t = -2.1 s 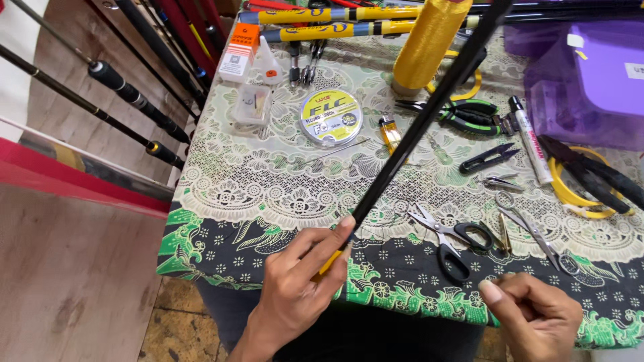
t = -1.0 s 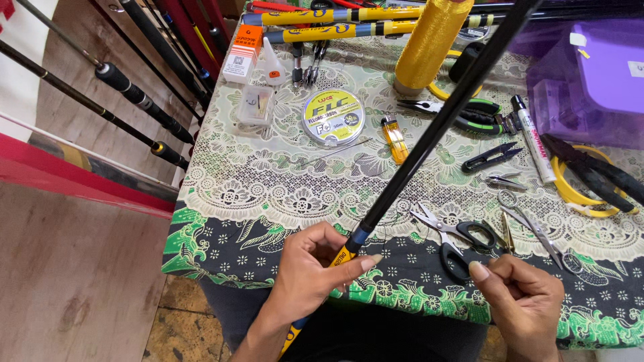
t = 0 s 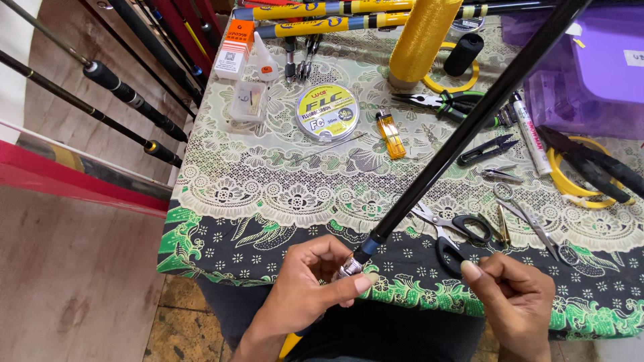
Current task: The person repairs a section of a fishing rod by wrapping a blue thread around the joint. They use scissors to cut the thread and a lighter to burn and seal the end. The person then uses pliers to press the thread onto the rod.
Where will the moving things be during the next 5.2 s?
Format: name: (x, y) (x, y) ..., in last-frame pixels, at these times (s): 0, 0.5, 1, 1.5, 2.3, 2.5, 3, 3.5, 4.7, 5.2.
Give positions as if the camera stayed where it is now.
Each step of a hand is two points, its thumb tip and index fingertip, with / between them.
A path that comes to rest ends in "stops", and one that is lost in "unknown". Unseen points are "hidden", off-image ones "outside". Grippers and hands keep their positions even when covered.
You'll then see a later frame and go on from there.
black and yellow fishing rod: (433, 173) (445, 172) (447, 175) (450, 177) (438, 175) (434, 173) (432, 170) (429, 172) (479, 179) (466, 181)
left hand: (371, 280)/(353, 272) (381, 279)/(344, 260) (379, 274)/(381, 278) (382, 273)/(382, 290) (366, 270)/(365, 291) (385, 285)/(369, 266) (370, 279)/(349, 271) (387, 284)/(353, 265) (379, 286)/(368, 281) (389, 287)/(367, 273)

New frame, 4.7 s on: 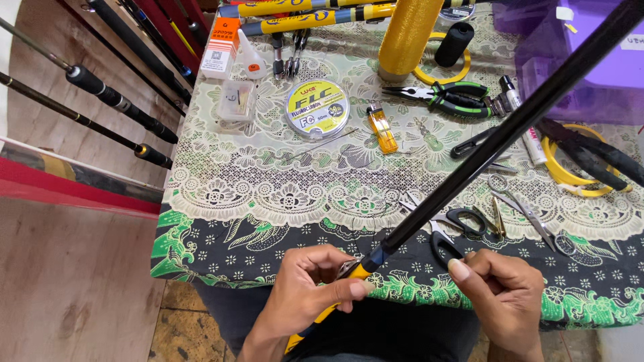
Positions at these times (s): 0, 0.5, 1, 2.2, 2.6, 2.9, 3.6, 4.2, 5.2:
black and yellow fishing rod: (465, 173) (453, 175) (443, 175) (414, 163) (424, 164) (432, 165) (434, 165) (434, 170) (418, 169)
left hand: (367, 286)/(356, 280) (378, 286)/(356, 272) (386, 302)/(358, 279) (354, 264)/(368, 272) (368, 278)/(356, 286) (380, 295)/(357, 273) (373, 283)/(338, 264) (383, 297)/(367, 285) (349, 274)/(357, 289)
right hand: (452, 265)/(483, 297) (451, 264)/(483, 297) (442, 264)/(471, 297) (464, 261)/(493, 295) (461, 261)/(493, 295) (460, 262)/(490, 296) (459, 264)/(493, 299) (456, 263)/(489, 297) (464, 267)/(494, 304)

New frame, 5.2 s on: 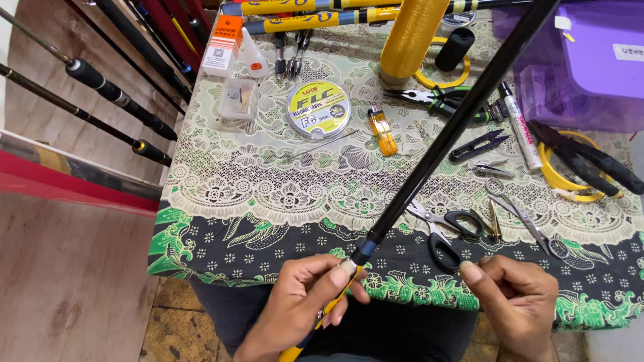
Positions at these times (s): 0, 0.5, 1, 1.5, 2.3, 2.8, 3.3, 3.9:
black and yellow fishing rod: (423, 171) (428, 170) (443, 175) (437, 170) (437, 128) (459, 152) (472, 162) (480, 165)
left hand: (352, 273)/(360, 288) (356, 265)/(368, 272) (365, 272)/(364, 299) (379, 308)/(343, 276) (370, 249)/(340, 244) (367, 261)/(378, 279) (374, 277)/(376, 303) (396, 293)/(394, 278)
right hand: (465, 268)/(494, 304) (464, 268)/(495, 302) (464, 269)/(491, 305) (451, 267)/(489, 304) (480, 258)/(510, 295) (477, 253)/(511, 292) (474, 260)/(512, 300) (470, 259)/(501, 298)

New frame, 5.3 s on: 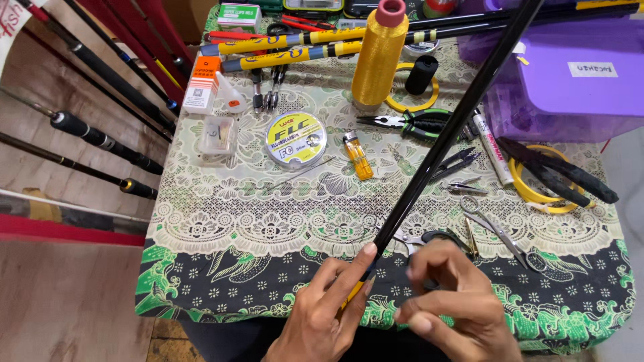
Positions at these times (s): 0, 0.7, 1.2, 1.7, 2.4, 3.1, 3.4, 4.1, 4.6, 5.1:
black and yellow fishing rod: (430, 166) (438, 171) (458, 178) (456, 191) (465, 183) (455, 178) (446, 175) (342, 169) (353, 172) (369, 181)
black-handled scissors: (423, 244) (423, 244) (423, 244) (423, 244) (423, 244) (423, 244) (423, 244) (417, 256) (441, 269) (371, 311)
left hand: (370, 289)/(369, 248) (373, 282)/(363, 235) (372, 275)/(376, 251) (363, 258)/(367, 258) (404, 290)/(385, 244) (373, 274)/(387, 252) (363, 275)/(379, 250) (299, 278)/(293, 256) (304, 277)/(304, 255) (312, 277)/(318, 253)
right hand: (416, 317)/(396, 321) (391, 250)/(388, 257) (405, 238)/(420, 268) (413, 239)/(414, 261) (414, 246)/(429, 277) (410, 243)/(412, 269) (412, 243)/(408, 255) (425, 277)/(424, 240) (447, 293)/(437, 245) (395, 345)/(349, 309)

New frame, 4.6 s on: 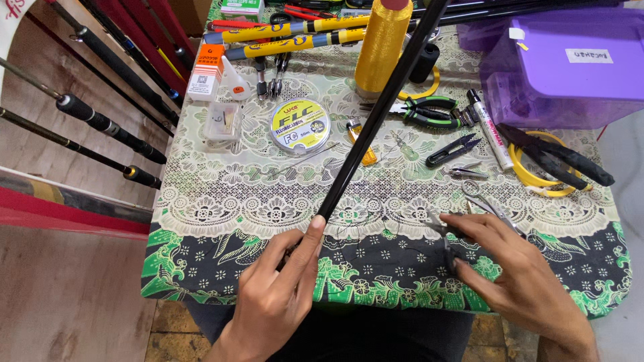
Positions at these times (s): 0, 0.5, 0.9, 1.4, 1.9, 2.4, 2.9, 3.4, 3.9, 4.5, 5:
black and yellow fishing rod: (364, 140) (380, 148) (382, 147) (401, 145) (430, 148) (434, 148) (431, 148) (440, 151) (438, 150) (431, 148) (436, 143)
black-handled scissors: (447, 240) (381, 278) (388, 261) (419, 228) stops
left hand: (315, 245)/(318, 220) (324, 244)/(332, 217) (324, 246)/(332, 218) (323, 246)/(341, 220) (328, 250)/(359, 225) (340, 250)/(364, 225) (337, 244)/(367, 219) (344, 248)/(371, 223) (357, 245)/(372, 215) (358, 239)/(371, 209) (368, 232)/(382, 202)
right hand: (453, 264)/(442, 218) (406, 305)/(358, 279) (396, 284)/(370, 255) (429, 257)/(423, 212) (396, 225)/(390, 234) (386, 224)/(387, 234) (387, 235)/(401, 227) (395, 225)/(427, 217) (395, 225)/(419, 225) (391, 221)/(410, 221) (436, 222)/(429, 179)

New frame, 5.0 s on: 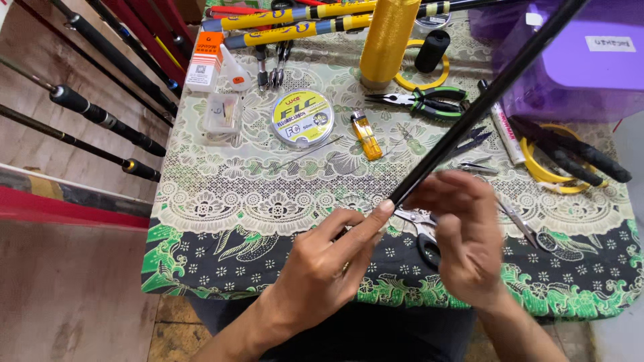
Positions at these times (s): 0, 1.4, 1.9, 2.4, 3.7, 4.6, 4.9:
black and yellow fishing rod: (449, 141) (479, 150) (457, 140) (384, 154) (423, 155) (482, 163) (500, 161)
slim silver metal scissors: (513, 216) (513, 216) (513, 216) (513, 216) (503, 210) (490, 230) (479, 240)
left hand: (373, 234)/(389, 204) (406, 239)/(414, 203) (393, 227)/(406, 196) (349, 241)/(319, 202) (355, 260)/(347, 257) (391, 272)/(385, 263) (395, 274)/(389, 256)
right hand: (448, 226)/(440, 179) (488, 253)/(442, 278) (457, 216)/(416, 238) (377, 191)/(376, 188) (499, 212)/(517, 210) (487, 252)/(492, 246) (462, 261)/(482, 257)

